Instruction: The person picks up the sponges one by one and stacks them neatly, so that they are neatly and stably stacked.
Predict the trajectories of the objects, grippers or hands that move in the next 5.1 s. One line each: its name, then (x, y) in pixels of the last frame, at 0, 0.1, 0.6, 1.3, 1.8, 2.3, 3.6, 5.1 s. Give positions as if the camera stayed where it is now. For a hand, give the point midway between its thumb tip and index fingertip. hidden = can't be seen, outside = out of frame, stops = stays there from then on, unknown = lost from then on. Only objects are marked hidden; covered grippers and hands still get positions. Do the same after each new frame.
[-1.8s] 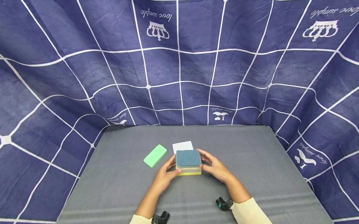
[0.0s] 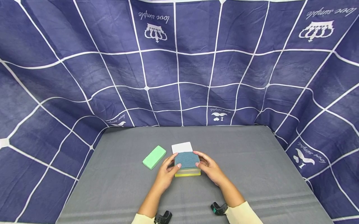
left hand: (177, 161) (177, 161) (177, 160) (167, 153) (168, 153) (168, 152) stops

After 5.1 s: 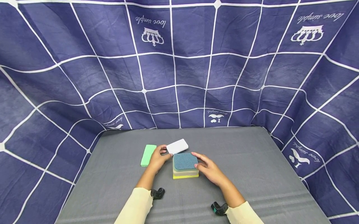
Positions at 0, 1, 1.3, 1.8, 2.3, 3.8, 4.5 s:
white sponge: (177, 147) (178, 142) (180, 146) (184, 153) (185, 158) stops
left hand: (167, 152) (165, 146) (167, 149) (171, 156) (173, 161) stops

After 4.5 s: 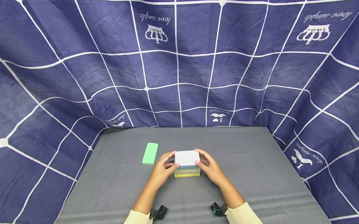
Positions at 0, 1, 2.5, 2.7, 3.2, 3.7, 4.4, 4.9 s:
light green sponge: (150, 154) (150, 154) (150, 153) (150, 152) (150, 153) (151, 153) (152, 152) (156, 147)
left hand: (176, 160) (154, 153) (142, 161) (141, 160) (142, 162) (141, 163) (141, 159) (143, 155)

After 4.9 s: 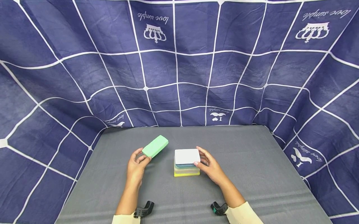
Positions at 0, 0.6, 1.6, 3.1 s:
light green sponge: (155, 146) (164, 143) (184, 152) (187, 153)
left hand: (143, 154) (150, 151) (169, 155) (174, 154)

